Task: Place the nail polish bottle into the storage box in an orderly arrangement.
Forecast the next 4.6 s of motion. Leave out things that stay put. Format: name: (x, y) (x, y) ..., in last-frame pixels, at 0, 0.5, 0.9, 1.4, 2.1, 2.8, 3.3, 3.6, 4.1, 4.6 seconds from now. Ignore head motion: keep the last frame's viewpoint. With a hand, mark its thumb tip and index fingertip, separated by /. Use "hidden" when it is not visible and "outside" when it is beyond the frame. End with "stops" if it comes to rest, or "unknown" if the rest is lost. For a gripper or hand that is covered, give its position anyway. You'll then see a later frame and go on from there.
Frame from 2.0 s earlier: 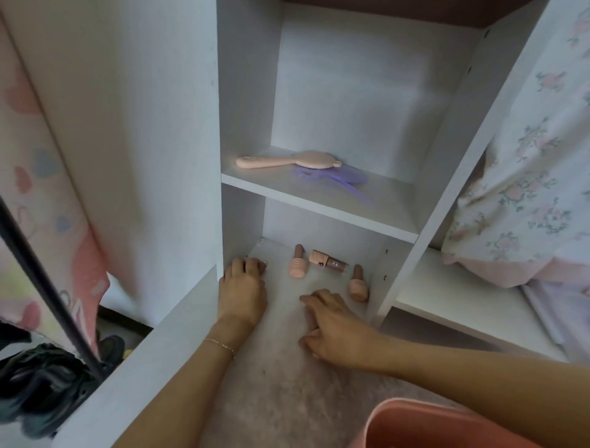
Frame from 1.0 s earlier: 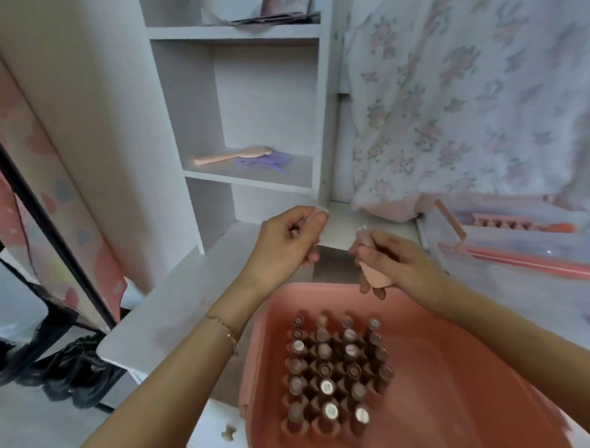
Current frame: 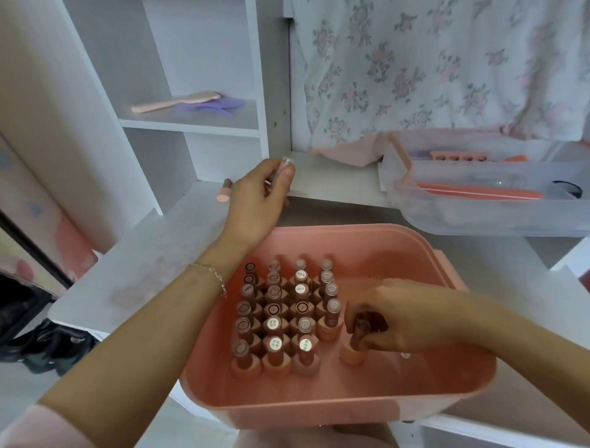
peach nail polish bottle: (356, 344) (347, 343) (340, 342) (333, 340) stops
peach nail polish bottle: (280, 172) (280, 173) (280, 173) (278, 172) (279, 172) (309, 198) (363, 204) (375, 258) (362, 345) (358, 368)
left hand: (290, 162)/(296, 172) (289, 165)/(296, 173) (289, 163)/(296, 172) (286, 163)/(292, 173) (288, 165)/(293, 175) (321, 177)/(326, 158) (304, 160)/(313, 156) (319, 219)/(323, 217) (318, 221)/(323, 225) (316, 222)/(320, 227)
right hand: (350, 341)/(343, 332) (348, 332)/(333, 324) (336, 330)/(324, 320) (330, 332)/(321, 320) (329, 333)/(320, 320) (309, 227)/(300, 212) (355, 213)/(344, 202) (365, 280)/(363, 259) (354, 346)/(360, 339) (350, 363)/(350, 350)

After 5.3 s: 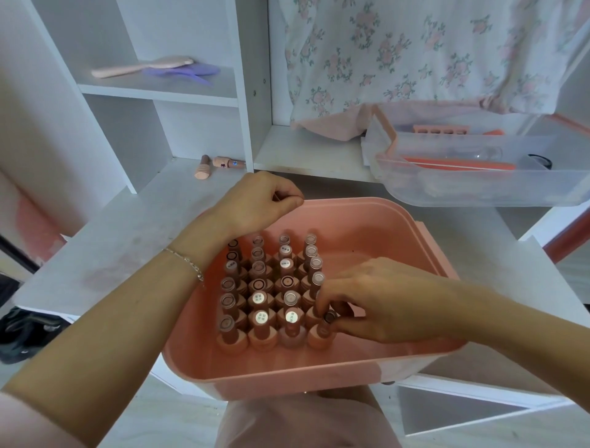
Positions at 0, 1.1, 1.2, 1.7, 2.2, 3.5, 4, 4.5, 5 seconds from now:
left hand: (300, 196)/(305, 201) (299, 196)/(304, 201) (299, 195)/(303, 202) (299, 196)/(303, 201) (300, 195)/(304, 203) (300, 195)/(305, 202) (276, 157)/(283, 166) (155, 186)/(163, 184) (180, 175)/(179, 168)
right hand: (323, 324)/(313, 314) (321, 324)/(307, 311) (322, 322)/(307, 311) (320, 319)/(311, 307) (324, 321)/(302, 303) (326, 319)/(304, 304) (300, 214)/(284, 204) (183, 171)/(184, 150) (201, 166)/(210, 162)

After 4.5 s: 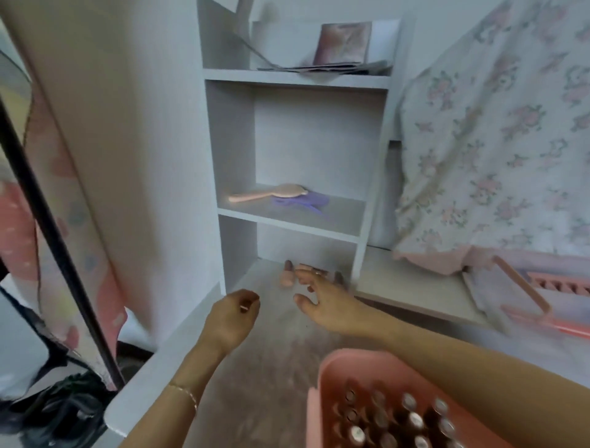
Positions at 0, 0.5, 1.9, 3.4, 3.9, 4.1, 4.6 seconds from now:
peach nail polish bottle: (288, 274) (288, 274) (414, 274) (414, 298) stops
peach nail polish bottle with dark label: (312, 271) hidden (494, 362) (467, 422) stops
left hand: (256, 300)/(261, 296) (267, 280)/(264, 271) (423, 290)/(427, 274) (423, 316)/(425, 295) stops
right hand: (291, 292)/(290, 268) (287, 273)/(292, 268) (493, 353)/(494, 350) (463, 402)/(456, 393) (458, 402)/(450, 391) stops

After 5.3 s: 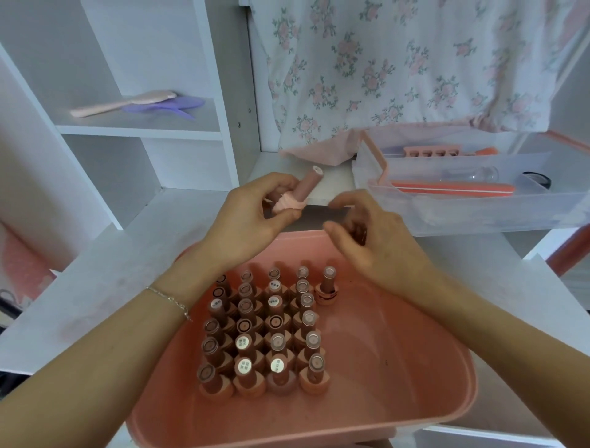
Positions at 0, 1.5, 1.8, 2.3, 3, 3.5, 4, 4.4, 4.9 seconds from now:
peach nail polish bottle: (297, 194) (336, 307) (335, 307) (329, 299) stops
peach nail polish bottle with dark label: (327, 286) (327, 286) (327, 286) (327, 286) (327, 286) (327, 286) (326, 273) stops
left hand: (299, 211)/(304, 187) (298, 229)/(297, 235) (297, 229)/(298, 233) stops
right hand: (323, 221)/(327, 206) (337, 294)/(321, 283) (333, 291)/(321, 284) (329, 286)/(328, 284) (328, 282)/(323, 278) (327, 281)/(322, 272) (321, 262)/(316, 265) (322, 262)/(315, 267) (318, 251)/(308, 245)

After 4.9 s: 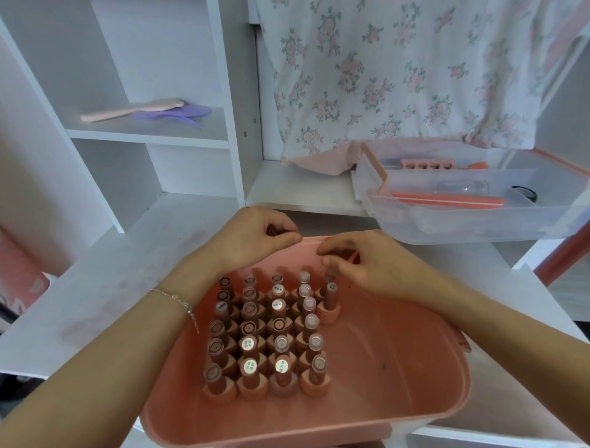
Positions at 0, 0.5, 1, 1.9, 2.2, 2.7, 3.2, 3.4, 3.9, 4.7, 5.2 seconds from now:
peach nail polish bottle: hidden hidden (231, 198) (230, 208) (182, 192) (271, 201) (354, 309) (346, 320) (344, 325) (334, 317) (334, 317)
left hand: (300, 235)/(302, 235) (224, 190)/(229, 194) (210, 222)/(213, 217) (237, 213)/(227, 214) (196, 204)/(180, 199) (272, 225)/(271, 197) (314, 236)/(311, 219) (307, 227)/(300, 218) (297, 230)/(296, 238) stops
right hand: (321, 256)/(311, 249) (259, 210)/(247, 200) (238, 200)/(248, 176) (242, 202)/(251, 174) (247, 194)/(252, 177) (273, 193)/(274, 179) (346, 306)/(354, 295) (338, 311)/(348, 296) (341, 308)/(335, 297) (333, 302)/(324, 293) (334, 303)/(324, 294)

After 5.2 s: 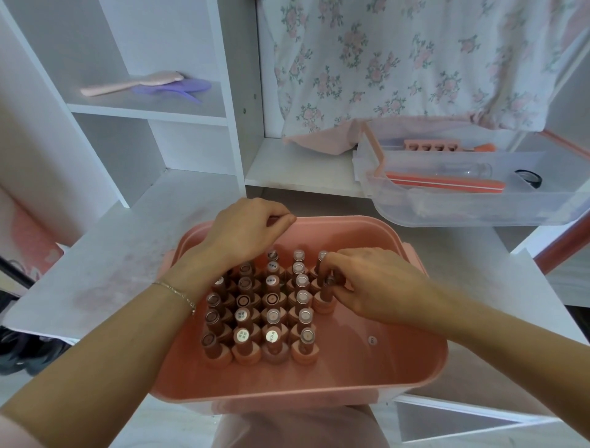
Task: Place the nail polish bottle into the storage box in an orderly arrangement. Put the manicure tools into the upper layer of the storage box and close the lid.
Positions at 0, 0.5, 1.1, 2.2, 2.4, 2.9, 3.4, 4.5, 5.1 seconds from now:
pink nail file: (445, 182) (445, 182) (445, 182) (445, 182) (445, 182) (445, 182) (445, 182) (435, 106) (360, 82)
left hand: (293, 212)/(294, 216) (291, 211)/(294, 216) (292, 212)/(295, 216) (292, 212)/(296, 215) (292, 212)/(295, 217) (292, 212)/(295, 217) (306, 204)/(312, 204) (342, 131)/(356, 116) (339, 48)/(352, 66)
right hand: (325, 283)/(316, 274) (306, 304)/(299, 295) (302, 341)/(294, 331) (301, 331)/(291, 320) (303, 338)/(291, 330) (300, 302)/(286, 292) (416, 173)/(410, 167) (434, 105)/(416, 105) (391, 138)/(378, 138)

